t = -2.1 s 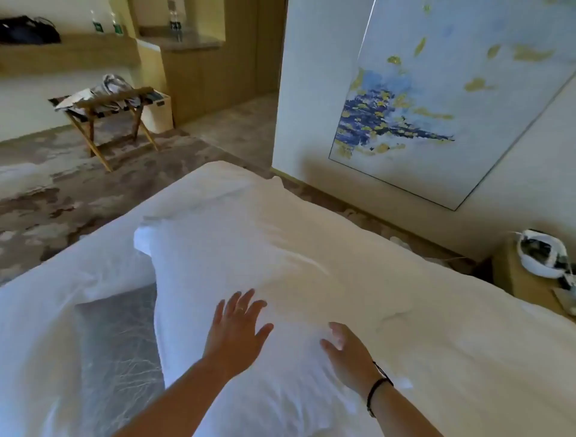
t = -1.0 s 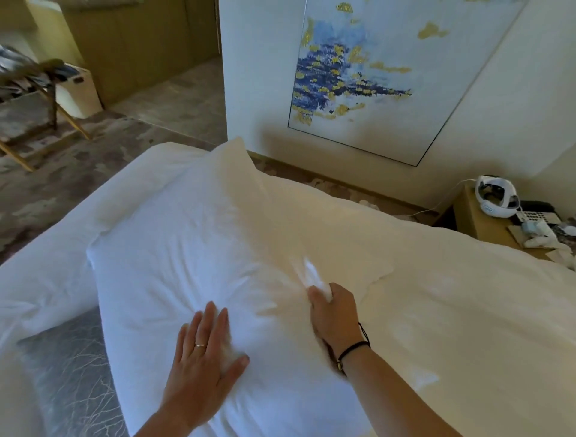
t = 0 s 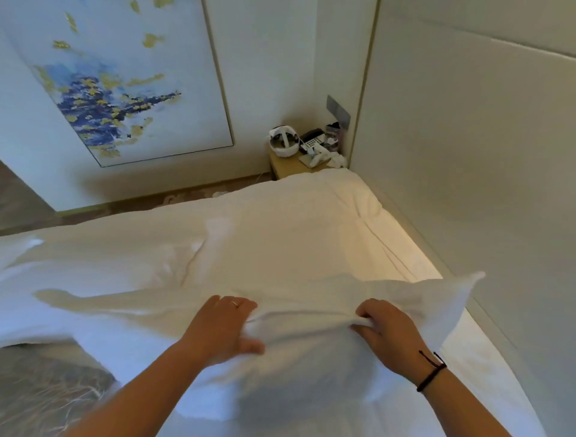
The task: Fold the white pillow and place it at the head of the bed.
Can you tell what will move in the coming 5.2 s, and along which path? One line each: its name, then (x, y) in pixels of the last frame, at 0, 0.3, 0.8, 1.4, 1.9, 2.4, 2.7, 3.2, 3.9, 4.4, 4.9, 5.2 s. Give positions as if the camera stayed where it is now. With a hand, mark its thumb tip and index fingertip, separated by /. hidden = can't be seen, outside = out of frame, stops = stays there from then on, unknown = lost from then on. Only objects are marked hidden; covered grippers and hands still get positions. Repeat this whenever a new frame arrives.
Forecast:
large white pillow: (270, 342) (268, 341) (257, 351) (279, 311) (427, 269) (421, 287) (435, 286) (446, 271) stops
smaller white pillow: (99, 266) (99, 266) (99, 266) (99, 266) (99, 266) (99, 266) (99, 266) (99, 266) (99, 266) (36, 320) (18, 319) outside
left hand: (266, 350)/(256, 302) (251, 329)/(240, 316) (232, 350)/(228, 347) (279, 262)/(284, 258) (460, 182)/(457, 159) (459, 276)/(441, 253) (416, 287)/(405, 276) (228, 347)/(233, 346) (53, 412)/(43, 405) (62, 394)/(45, 386) (61, 394)/(40, 384) (73, 361)/(37, 333)
right hand: (352, 325)/(359, 324) (327, 337)/(331, 312) (300, 343)/(308, 332) (368, 289)/(370, 301) (516, 205)/(513, 213) (487, 265)/(506, 251) (444, 276)/(454, 254) (306, 322)/(300, 304) (147, 367)/(144, 349) (147, 339)/(134, 312) (138, 316)/(132, 322) (117, 329)/(118, 329)

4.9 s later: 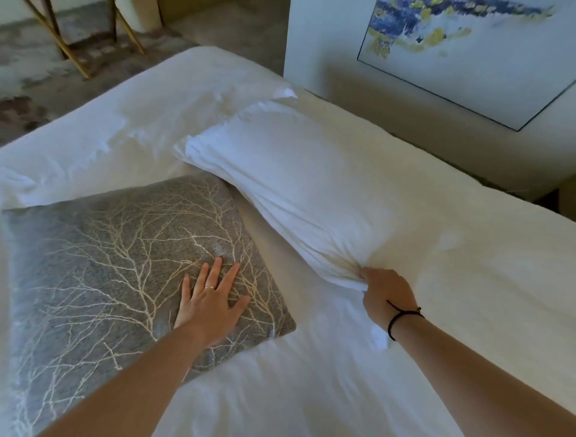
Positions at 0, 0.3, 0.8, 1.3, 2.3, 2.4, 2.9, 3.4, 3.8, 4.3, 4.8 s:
smaller white pillow: (315, 194) (371, 218) outside outside outside outside outside outside outside outside outside
left hand: (245, 293)/(234, 259) (324, 314)/(331, 241) outside outside outside outside outside unknown
right hand: (373, 285)/(356, 283) (433, 349)/(453, 365) unknown

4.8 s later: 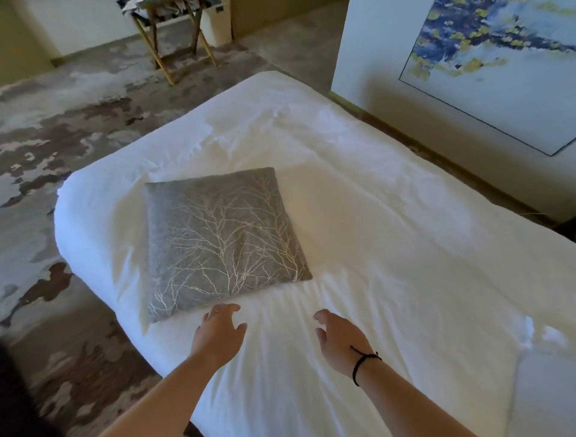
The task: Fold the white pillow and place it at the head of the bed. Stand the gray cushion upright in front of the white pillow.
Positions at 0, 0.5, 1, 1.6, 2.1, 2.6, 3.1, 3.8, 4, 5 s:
gray cushion with branch pattern: (223, 239) (215, 240) (214, 237) (384, 259) outside outside outside hidden hidden hidden
left hand: (244, 323)/(237, 305) (252, 289)/(239, 248) (246, 299)/(234, 251) (373, 365)/(354, 288) outside outside outside unknown
right hand: (321, 327)/(316, 314) (284, 256)/(299, 247) (275, 251)/(287, 256) (418, 302)/(448, 326) outside outside outside unknown

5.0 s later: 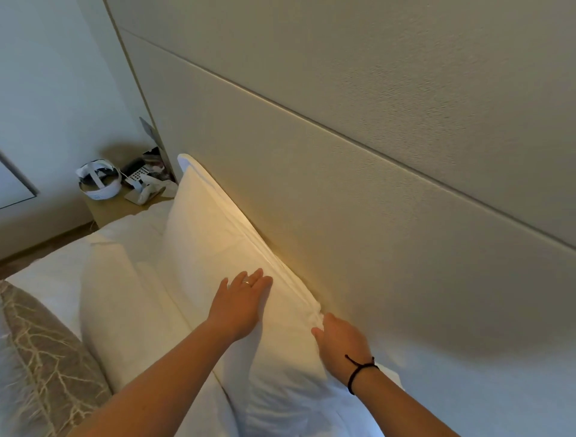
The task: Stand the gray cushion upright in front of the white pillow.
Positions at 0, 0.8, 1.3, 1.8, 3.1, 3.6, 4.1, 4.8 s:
large white pillow: (256, 315) (250, 303) (234, 290) (237, 288) (258, 296) (242, 288) (219, 257) (200, 225)
left hand: (254, 300)/(268, 272) (246, 251)/(259, 241) (226, 234)/(232, 229) (232, 240)/(246, 233) (268, 225)/(269, 227) (257, 229)/(259, 227) (217, 209)/(224, 202) (164, 154)/(167, 152)
right hand: (315, 323)/(323, 320) (282, 313)/(301, 301) (272, 287)/(285, 296) (271, 281)/(281, 282) (387, 324)/(383, 327) (262, 252)/(262, 244) (228, 216)/(225, 224) (236, 198)/(222, 198)

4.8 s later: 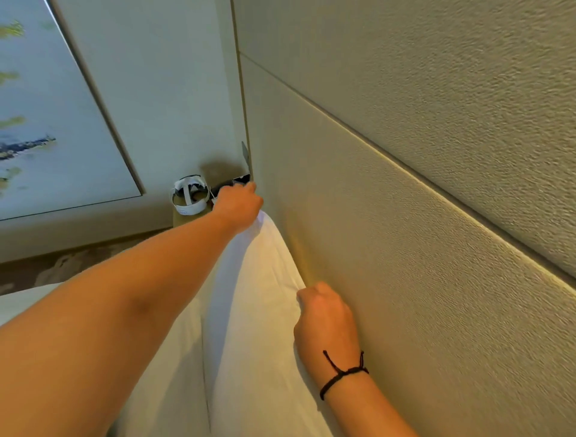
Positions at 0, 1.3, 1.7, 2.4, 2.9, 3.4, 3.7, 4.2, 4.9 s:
large white pillow: (261, 338) (272, 399) (277, 429) outside stops
smaller white pillow: (171, 383) (171, 383) (171, 383) (171, 383) outside outside outside outside outside
left hand: (246, 208)/(250, 204) (273, 311)/(301, 302) (290, 287)/(285, 283) (186, 406)/(203, 396) outside/(172, 434) (136, 421)/(140, 413) (151, 436)/(171, 425) outside outside
right hand: (325, 316)/(304, 313) outside outside outside outside outside outside outside outside

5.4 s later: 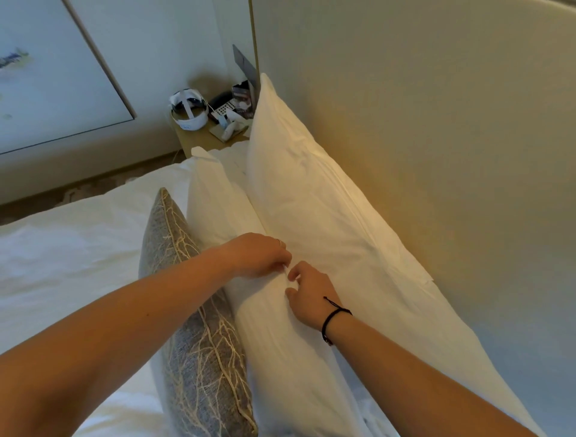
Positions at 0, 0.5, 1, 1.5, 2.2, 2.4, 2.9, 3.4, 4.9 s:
smaller white pillow: (265, 306) (255, 275) (247, 241) (239, 236) (239, 239) (239, 238) (247, 258) (257, 267) (244, 260)
gray cushion with branch pattern: (193, 333) (193, 333) (193, 333) (193, 333) (193, 333) (193, 333) (193, 333) (193, 333) (229, 322)
left hand: (283, 264)/(283, 266) (241, 222)/(233, 221) (251, 194)/(252, 196) (210, 160)/(217, 144) (217, 158)/(209, 150) (220, 145)/(222, 137) (226, 220)/(240, 218) (234, 206)/(237, 205) (153, 345)/(151, 342)
right hand: (288, 287)/(289, 277) (273, 263)/(265, 258) (277, 242)/(270, 240) (263, 235)/(255, 229) (263, 237)/(260, 233) (271, 237)/(262, 230) (245, 301)/(263, 280) (288, 305)/(290, 316) (153, 349)/(152, 321)

